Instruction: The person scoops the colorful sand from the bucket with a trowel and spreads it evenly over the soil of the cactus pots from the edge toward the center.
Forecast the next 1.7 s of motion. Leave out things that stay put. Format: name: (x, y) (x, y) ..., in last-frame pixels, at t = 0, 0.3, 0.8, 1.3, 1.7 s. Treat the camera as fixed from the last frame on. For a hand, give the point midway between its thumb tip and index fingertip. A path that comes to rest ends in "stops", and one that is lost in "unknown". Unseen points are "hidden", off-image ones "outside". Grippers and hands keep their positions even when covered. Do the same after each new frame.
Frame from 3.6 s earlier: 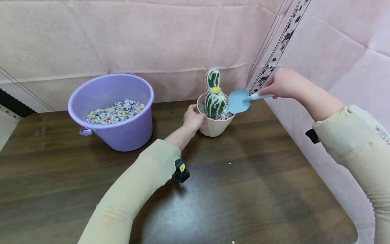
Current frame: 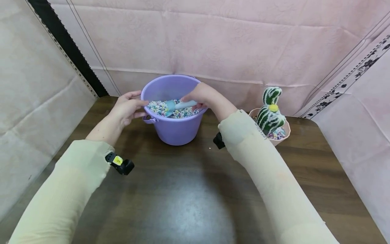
light blue trowel: (175, 106) (177, 104) (181, 102) (194, 99) (212, 96)
left hand: (144, 97) (144, 97) (144, 96) (143, 96) (141, 87)
right hand: (184, 100) (187, 100) (193, 99) (206, 99) (227, 96)

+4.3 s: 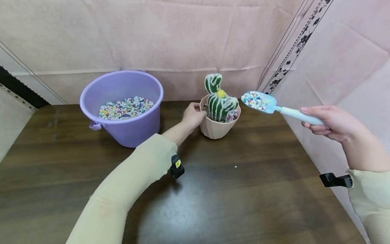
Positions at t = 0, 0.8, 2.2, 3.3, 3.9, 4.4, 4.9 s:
light blue trowel: (278, 108) (264, 125) (257, 123) (256, 115) (256, 115) (254, 115) (249, 114)
right hand: (301, 115) (282, 129) (274, 123) (271, 112) (270, 112) (268, 113) (263, 110)

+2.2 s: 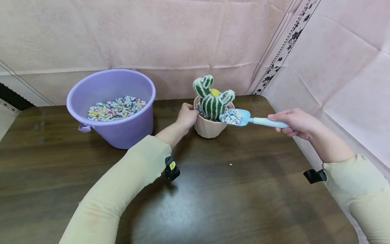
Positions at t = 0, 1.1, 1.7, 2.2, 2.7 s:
light blue trowel: (251, 120) (250, 113) (250, 112) (248, 112) (243, 111)
right hand: (267, 120) (265, 109) (264, 109) (261, 110) (257, 107)

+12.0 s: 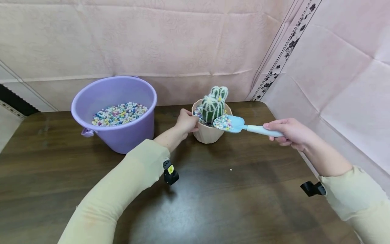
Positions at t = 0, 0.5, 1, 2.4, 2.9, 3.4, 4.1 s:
light blue trowel: (246, 127) (247, 128) (245, 121) (238, 114) (241, 111) (248, 108) hidden
right hand: (262, 128) (261, 129) (262, 119) (250, 106) (253, 103) (261, 103) unknown

